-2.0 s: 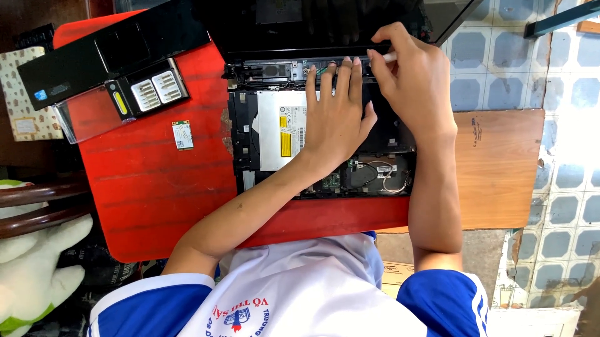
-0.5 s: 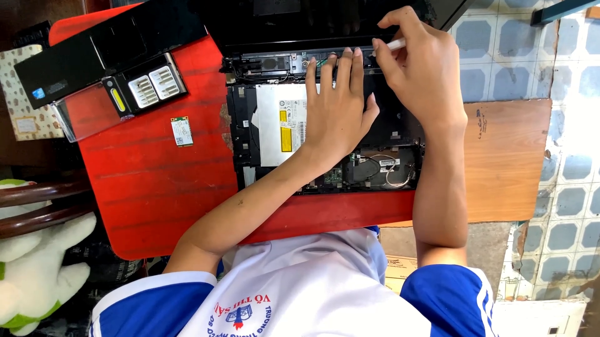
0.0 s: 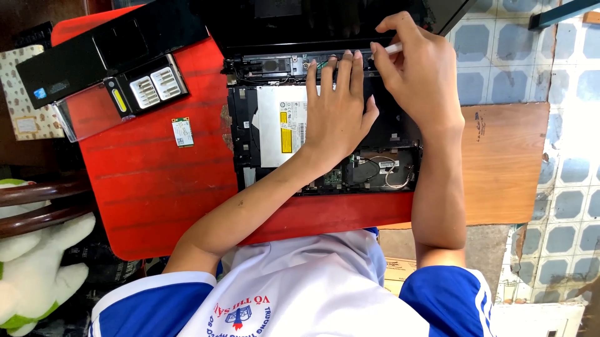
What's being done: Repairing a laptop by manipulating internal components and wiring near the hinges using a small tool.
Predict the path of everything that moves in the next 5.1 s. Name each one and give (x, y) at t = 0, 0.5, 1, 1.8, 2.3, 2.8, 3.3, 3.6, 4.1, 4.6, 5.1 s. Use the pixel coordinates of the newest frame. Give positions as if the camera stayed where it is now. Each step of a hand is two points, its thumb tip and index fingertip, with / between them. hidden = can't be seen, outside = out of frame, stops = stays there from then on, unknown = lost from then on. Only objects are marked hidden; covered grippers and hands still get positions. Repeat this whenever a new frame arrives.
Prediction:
small white screwdriver: (393, 49) (391, 51) (387, 51) (388, 53) (388, 53) (386, 49) (388, 47) (384, 47) (387, 51) (382, 50) (376, 54)
left hand: (372, 94)/(357, 54) (372, 94)/(357, 53) (372, 94)/(356, 54) (371, 95)/(356, 55) (374, 92)/(357, 57) (292, 73)/(296, 48) (278, 87)/(283, 69) (271, 80)/(278, 64) (261, 73)/(269, 58) (247, 65)/(256, 51) (243, 65)/(249, 49)
right hand: (375, 45)/(381, 34) (378, 47)/(378, 37) (380, 56)/(374, 31) (381, 54)/(375, 30) (380, 54)/(375, 30) (378, 50)/(374, 31) (378, 46)/(375, 27) (373, 44)/(371, 28) (367, 40)/(371, 37) (376, 54)/(369, 34) (364, 48)/(362, 38)

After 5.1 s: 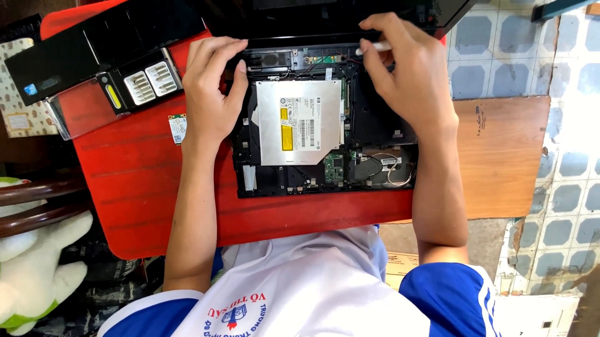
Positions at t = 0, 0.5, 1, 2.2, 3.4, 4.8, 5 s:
small white screwdriver: (379, 47) (372, 50) (367, 52) stops
left hand: (239, 59)/(246, 42) (236, 58)/(240, 38) (235, 59)/(234, 37) (232, 56)/(229, 38) (219, 57)/(229, 39) (216, 67)/(231, 39) (217, 68)/(231, 39)
right hand: (367, 40)/(364, 30) (357, 45)/(356, 33) (354, 49)/(353, 36) (358, 48)/(353, 31) stops

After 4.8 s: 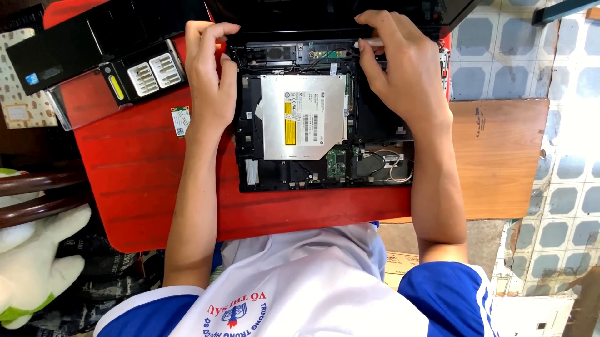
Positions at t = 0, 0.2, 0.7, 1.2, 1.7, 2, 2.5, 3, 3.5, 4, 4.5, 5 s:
small white screwdriver: (373, 43) (373, 42) (371, 43) (370, 45) (367, 44) (364, 46) (355, 47) (358, 41) stops
left hand: (222, 59)/(238, 31) (223, 60)/(237, 32) (223, 62)/(237, 31) (230, 47)/(231, 37) (229, 55)/(234, 37) (229, 58)/(236, 40) (227, 47)/(235, 34) (226, 52)/(235, 34) (227, 55)/(232, 37) (228, 43)/(234, 34) (234, 42)/(234, 35) (231, 47)/(233, 37)
right hand: (366, 42)/(360, 23) (366, 41)/(360, 24) (364, 40)/(357, 24) (363, 44)/(369, 43) (358, 43)/(361, 34) (359, 45)/(352, 27) (348, 44)/(341, 30) (351, 39)/(342, 24) stops

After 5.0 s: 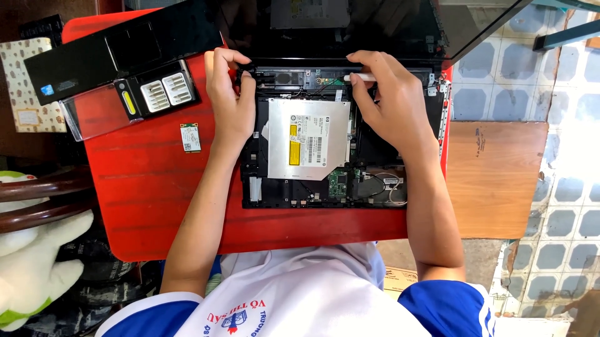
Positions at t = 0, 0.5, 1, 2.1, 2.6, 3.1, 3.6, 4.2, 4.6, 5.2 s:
small white screwdriver: (365, 78) (364, 79) (362, 80) hidden (340, 75) stops
left hand: (243, 74)/(245, 66) (244, 72)/(246, 66) (244, 73)/(246, 66) (256, 74)/(258, 71) (256, 74)/(259, 68) stops
right hand: (358, 76)/(351, 61) (356, 76)/(350, 62) (354, 78)/(347, 63) (315, 60)/(326, 62) (327, 72)/(319, 50) (319, 69)/(323, 55) (327, 73)/(317, 49) (333, 67)/(319, 52) (332, 69)/(317, 50) (323, 64)/(322, 51)

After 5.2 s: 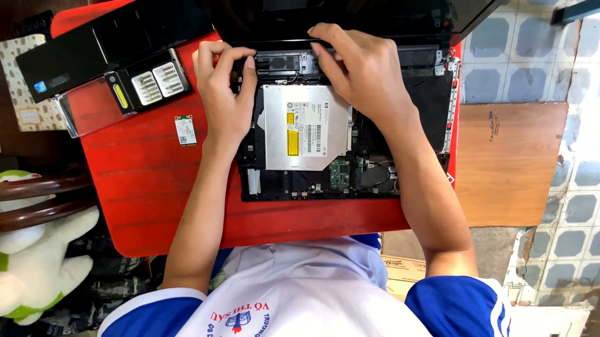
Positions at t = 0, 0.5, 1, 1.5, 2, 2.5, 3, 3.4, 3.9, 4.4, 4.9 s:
right hand: (316, 46)/(315, 32) (323, 54)/(310, 35) (326, 55)/(309, 33) (321, 50)/(313, 38) (315, 51)/(312, 38) (316, 49)/(314, 40) (318, 49)/(315, 36) (315, 51)/(315, 39) (319, 48)/(313, 36) (322, 53)/(308, 35) (327, 49)/(312, 38)

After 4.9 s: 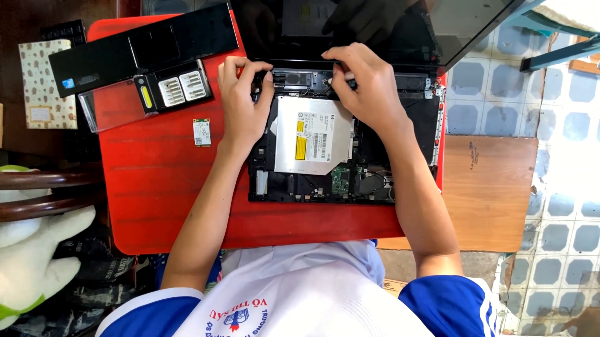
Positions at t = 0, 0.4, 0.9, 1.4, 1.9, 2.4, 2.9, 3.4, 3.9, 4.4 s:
small white screwdriver: (348, 76) (346, 75) (343, 72) (339, 73) (335, 74) (333, 76) (339, 74) (338, 75) (340, 72) (334, 79)
left hand: (269, 73)/(269, 67) (269, 74)/(270, 67) (269, 75)/(271, 68) (270, 74)/(270, 67) (272, 75)/(271, 69) (269, 74)/(272, 70) (289, 88)/(291, 80) (297, 93)/(301, 81) (292, 91)/(297, 66) (288, 90)/(285, 63)
right hand: (339, 66)/(327, 56) (330, 70)/(327, 57) (338, 70)/(328, 50) (328, 69)/(323, 51) (321, 72)/(323, 62) (327, 74)/(317, 53) (330, 69)/(324, 54) (326, 67)/(321, 51) (324, 68)/(325, 60) (319, 72)/(318, 63)

